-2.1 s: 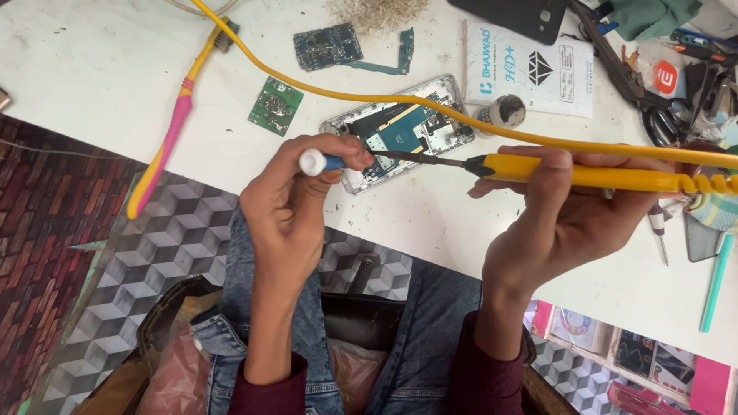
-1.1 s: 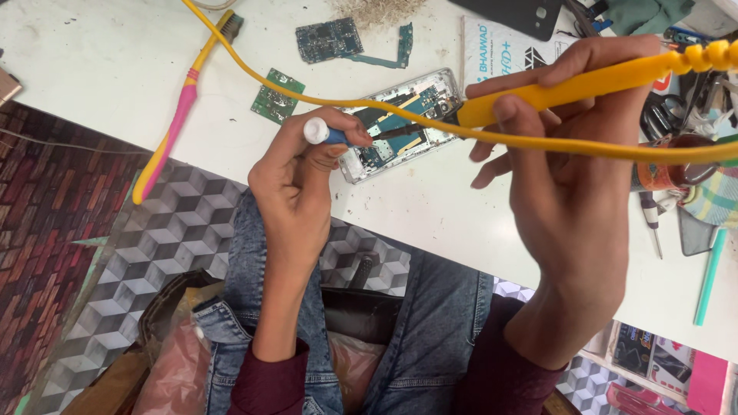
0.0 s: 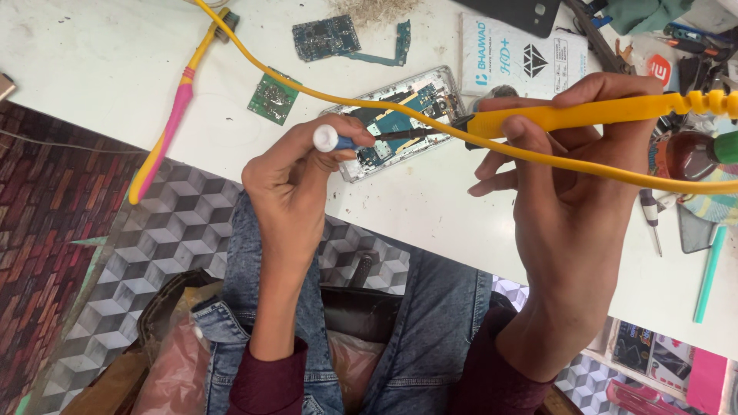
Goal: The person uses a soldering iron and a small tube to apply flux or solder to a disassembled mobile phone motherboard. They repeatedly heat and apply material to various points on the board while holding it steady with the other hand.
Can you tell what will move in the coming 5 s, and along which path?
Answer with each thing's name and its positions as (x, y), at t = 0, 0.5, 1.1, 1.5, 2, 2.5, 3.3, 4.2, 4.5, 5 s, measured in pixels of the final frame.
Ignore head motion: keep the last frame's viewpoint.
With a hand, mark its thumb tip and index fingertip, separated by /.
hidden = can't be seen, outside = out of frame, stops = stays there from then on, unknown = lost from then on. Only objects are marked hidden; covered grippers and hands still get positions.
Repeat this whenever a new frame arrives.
yellow soldering iron: (545, 118) (542, 120) (543, 120) (546, 118) (540, 121) (537, 123) (538, 121) (551, 130) (542, 130) (540, 132)
small blue tool with white cap: (339, 142) (344, 147) (340, 140) (354, 148) (345, 142) (349, 143) (353, 141) (344, 136) stops
left hand: (338, 133)/(355, 125) (342, 137)/(359, 127) (340, 138)/(321, 124) (355, 152)/(335, 145) (354, 146)/(327, 139) (361, 149)/(330, 143) (364, 146)/(337, 138) (353, 141)/(329, 129) stops
right hand: (520, 112)/(572, 100) (518, 113)/(571, 100) (521, 111)/(571, 107) (521, 113)/(572, 101) (516, 115)/(570, 104) (518, 114)/(569, 117) (516, 113)/(565, 118) (535, 125)/(580, 127) (524, 128)/(568, 125) (526, 127)/(568, 130)

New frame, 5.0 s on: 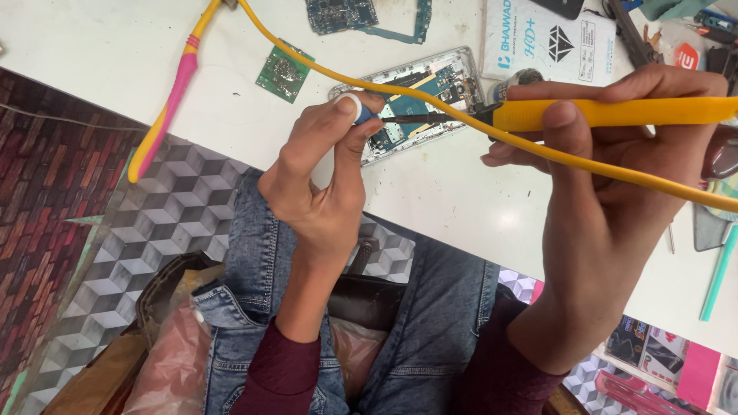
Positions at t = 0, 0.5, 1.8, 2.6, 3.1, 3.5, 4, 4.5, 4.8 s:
small blue tool with white cap: (361, 112) (364, 112) (369, 117) (396, 127) (400, 140) stops
left hand: (368, 117)/(348, 100) (373, 120)/(352, 99) (377, 122)/(359, 104) (396, 136)/(399, 127) (401, 147)/(410, 144) (409, 150)/(415, 149) stops
right hand: (564, 108)/(612, 112) (570, 121)/(596, 122) (576, 120)/(596, 115) (571, 125)/(598, 114) (575, 132)/(575, 111) (578, 128)/(576, 112) (571, 134)/(557, 122) (574, 135)/(556, 128) (577, 132)/(556, 130)

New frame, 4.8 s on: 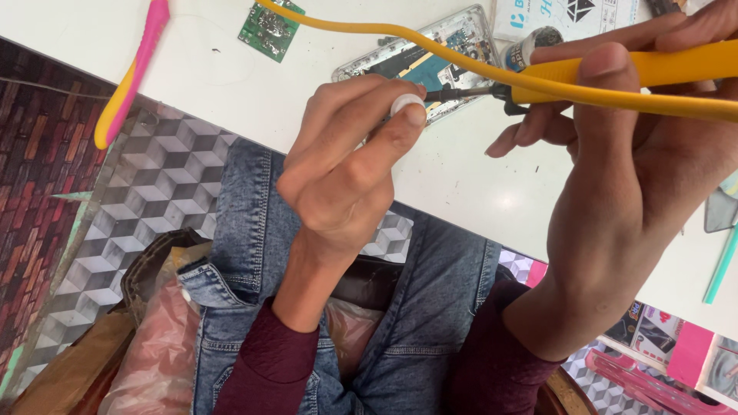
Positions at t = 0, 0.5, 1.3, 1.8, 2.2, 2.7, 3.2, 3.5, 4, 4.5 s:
yellow soldering iron: (611, 73) (611, 75) (613, 72) (609, 76) (606, 78) (611, 76) (700, 87) (690, 62) (705, 65) (682, 73)
left hand: (418, 113)/(421, 106) (417, 115)/(421, 110) (411, 111)/(419, 103) (412, 110)/(416, 104) (402, 106)/(413, 99) (401, 105)/(413, 101) (405, 105)/(417, 98) (403, 102)/(415, 95) (399, 100)/(409, 91) (406, 100)/(410, 93)
right hand: (618, 88)/(589, 89) (610, 86)/(595, 85) (603, 91)/(623, 69) (596, 83)/(610, 76) (594, 85)/(601, 84) (594, 90)/(615, 66) (710, 157)/(678, 136) (716, 170)/(679, 151) (713, 141)/(662, 125) (713, 158)/(652, 135)

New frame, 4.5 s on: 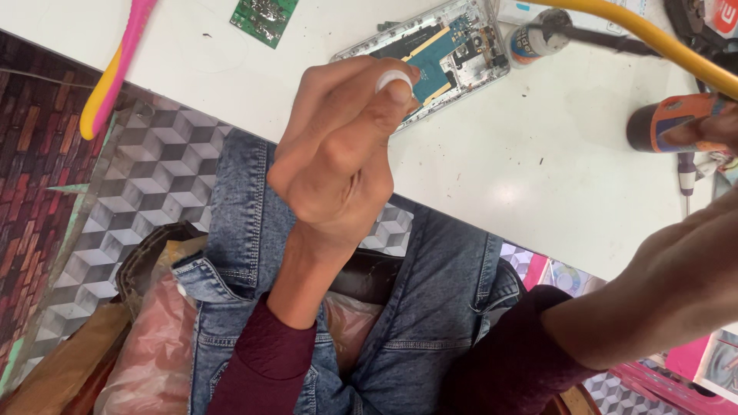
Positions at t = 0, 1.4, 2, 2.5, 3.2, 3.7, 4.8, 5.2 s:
yellow soldering iron: (698, 58) (629, 61) (627, 57) (621, 58) (614, 55) (628, 53) (622, 55) (622, 55)
small blue tool with white cap: (394, 81) (393, 77) (393, 71) (394, 70) (397, 68) (396, 64) stops
right hand: (729, 149)/(663, 125) (661, 96)/(608, 81) (648, 95)/(615, 73) (646, 99)/(609, 70) (634, 93)/(596, 76) (659, 99)/(613, 70) (646, 109)/(609, 78) (650, 109)/(615, 79)

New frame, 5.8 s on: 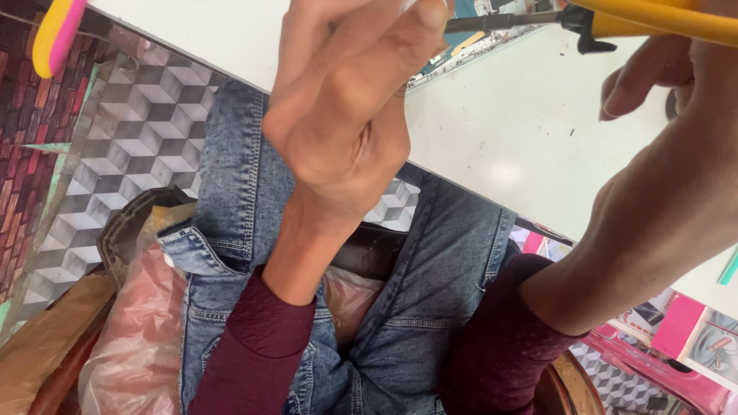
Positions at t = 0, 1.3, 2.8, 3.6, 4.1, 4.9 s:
yellow soldering iron: (669, 15) outside (686, 23) (688, 19) (694, 23) (683, 32)
small blue tool with white cap: (413, 5) outside outside stops
left hand: (417, 24)/(438, 15) outside outside outside outside outside
right hand: (691, 71)/(654, 34) outside outside/(655, 42) (736, 42)/(671, 29) (737, 61)/(663, 42) (717, 70)/(652, 46)

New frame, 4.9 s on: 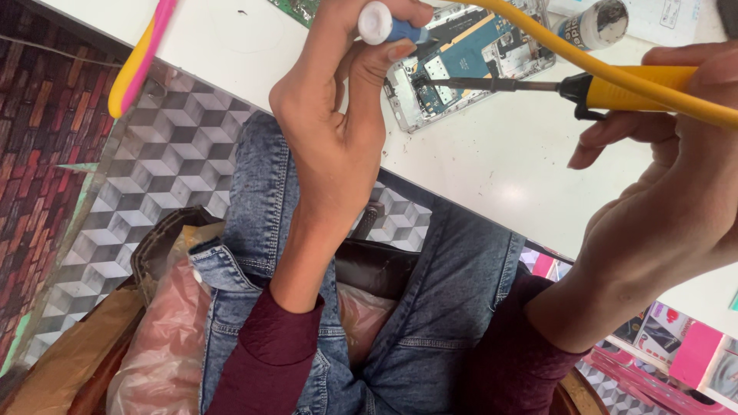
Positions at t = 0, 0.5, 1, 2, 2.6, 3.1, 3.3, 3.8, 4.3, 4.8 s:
yellow soldering iron: (669, 89) (667, 87) (670, 88) (645, 82) (667, 85) (659, 81) (657, 79) stops
left hand: (390, 29)/(403, 15) (389, 35)/(398, 10) (383, 37)/(389, 8) (377, 41)/(375, 4) (381, 40)/(376, 3) (380, 42)/(379, 10) (377, 41)/(376, 11) stops
right hand: (700, 124)/(643, 99) (697, 121)/(643, 95) (702, 131)/(647, 98) (695, 131)/(642, 90) (698, 128)/(641, 91) (694, 130)/(637, 89) (689, 128)/(637, 84) (689, 126)/(637, 86) (688, 122)/(654, 80) (680, 131)/(649, 86)

